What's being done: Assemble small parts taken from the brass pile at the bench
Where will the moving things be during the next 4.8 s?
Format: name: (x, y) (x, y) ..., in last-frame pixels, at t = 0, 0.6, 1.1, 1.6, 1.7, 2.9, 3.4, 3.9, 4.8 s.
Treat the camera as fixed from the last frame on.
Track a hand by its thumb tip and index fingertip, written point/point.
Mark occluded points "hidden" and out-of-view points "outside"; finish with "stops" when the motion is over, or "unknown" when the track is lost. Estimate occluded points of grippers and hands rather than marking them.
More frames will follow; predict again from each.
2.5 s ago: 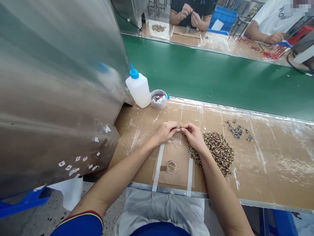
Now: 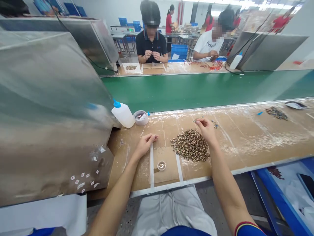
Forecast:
thin glue applicator stick: (162, 166) (162, 166) (162, 166) (162, 166) (162, 166) (162, 166) (164, 166) (161, 167) (171, 166)
small dark blue part: hidden hidden hidden (28, 206) outside (157, 172) (156, 171) (158, 174) (159, 175)
left hand: (157, 135)/(158, 139) (31, 182)/(42, 188) unknown
right hand: (195, 120)/(196, 122) (216, 137)/(216, 138) (216, 151)/(216, 151) (217, 153)/(219, 152) (216, 151)/(219, 151) (193, 162)/(194, 160) (165, 165)/(163, 166) (162, 165)/(160, 170) (175, 163)/(174, 164)

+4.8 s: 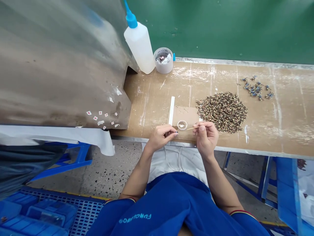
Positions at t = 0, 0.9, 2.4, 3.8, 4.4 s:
thin glue applicator stick: (193, 128) (185, 132) (183, 125) stops
left hand: (179, 133)/(176, 136) (179, 134)/(177, 137) (175, 133)/(175, 135) (174, 129)/(174, 131) (173, 129)/(173, 130)
right hand: (200, 125)/(197, 126) (188, 131)/(186, 131) (184, 126)/(181, 125) (202, 127)/(199, 126) (197, 127)/(197, 129)

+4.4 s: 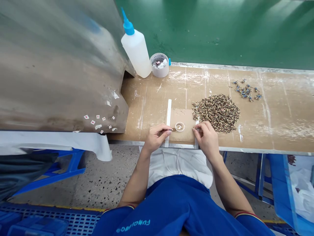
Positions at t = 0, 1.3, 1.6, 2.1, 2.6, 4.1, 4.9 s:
small dark blue part: (171, 130) (178, 142) (178, 142) (178, 141) (174, 141) (176, 141) (177, 139)
small brass part: (194, 128) (181, 141) (180, 140) (180, 140) stops
left hand: (171, 131)/(171, 132) (179, 142)/(176, 144) (180, 141)/(176, 144) (179, 142)/(176, 145) (177, 141)/(174, 144) (177, 139)/(174, 145) (178, 138)/(176, 143)
right hand: (194, 129)/(194, 130) (183, 140)/(183, 140) (181, 141)/(181, 141) (180, 141)/(180, 143) (178, 141)/(178, 144) (178, 141)/(179, 143) (180, 138)/(179, 140)

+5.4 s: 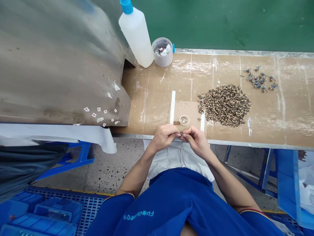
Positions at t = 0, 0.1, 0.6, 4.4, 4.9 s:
small dark blue part: hidden hidden hidden (131, 154) (174, 127)
left hand: (179, 132)/(178, 138) (179, 132)/(178, 138) (181, 132)/(181, 136) (129, 153)/(132, 151) (176, 127)/(174, 130)
right hand: (182, 134)/(183, 136) (181, 133)/(182, 136) (185, 131)/(184, 132) (248, 122)/(252, 124) (258, 121)/(254, 123)

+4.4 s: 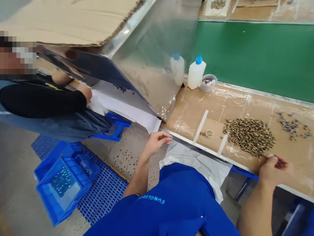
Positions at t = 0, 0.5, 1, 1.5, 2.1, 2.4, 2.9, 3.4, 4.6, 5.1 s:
small dark blue part: (171, 138) (202, 134) (203, 135) (205, 135) (203, 134) (204, 134) (204, 137) stops
left hand: (171, 137)/(172, 138) (204, 134)/(200, 137) (204, 135)/(201, 136) (205, 136)/(206, 136) (205, 136)/(202, 135) (205, 136)/(202, 136) (206, 138)/(204, 138) (207, 140)/(206, 140) stops
right hand: (270, 156)/(274, 159) (279, 157)/(277, 159) (277, 156)/(276, 156) (216, 133)/(213, 134) (216, 133)/(213, 134) (211, 131)/(208, 132) (214, 131)/(212, 133) (219, 138)/(216, 139) (215, 139)/(213, 139) (220, 137)/(217, 138)

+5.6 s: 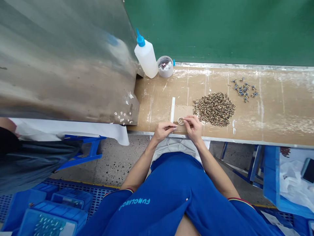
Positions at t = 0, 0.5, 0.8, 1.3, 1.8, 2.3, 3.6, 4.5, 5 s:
small dark blue part: (177, 127) (177, 125) (176, 125) (177, 126) (185, 134) (185, 136) (188, 138) (187, 143) (191, 139)
small brass part: hidden (193, 121) (194, 120) (194, 123) (188, 133) (188, 135) (191, 137) (189, 143) (193, 138)
left hand: (177, 129)/(177, 128) (177, 127)/(177, 127) (177, 127)/(176, 128) (177, 127)/(177, 129) (183, 135)/(183, 138) (186, 136)/(184, 141) (190, 142)/(188, 140) (187, 143)/(182, 149) (192, 140)/(190, 143)
right hand: (184, 120)/(182, 121) (200, 118)/(197, 117) (195, 122)/(193, 119) (194, 124)/(192, 125) (188, 133)/(187, 132) (186, 138)/(187, 137) (192, 139)/(191, 139) (190, 144)/(191, 149) (196, 141)/(193, 141)

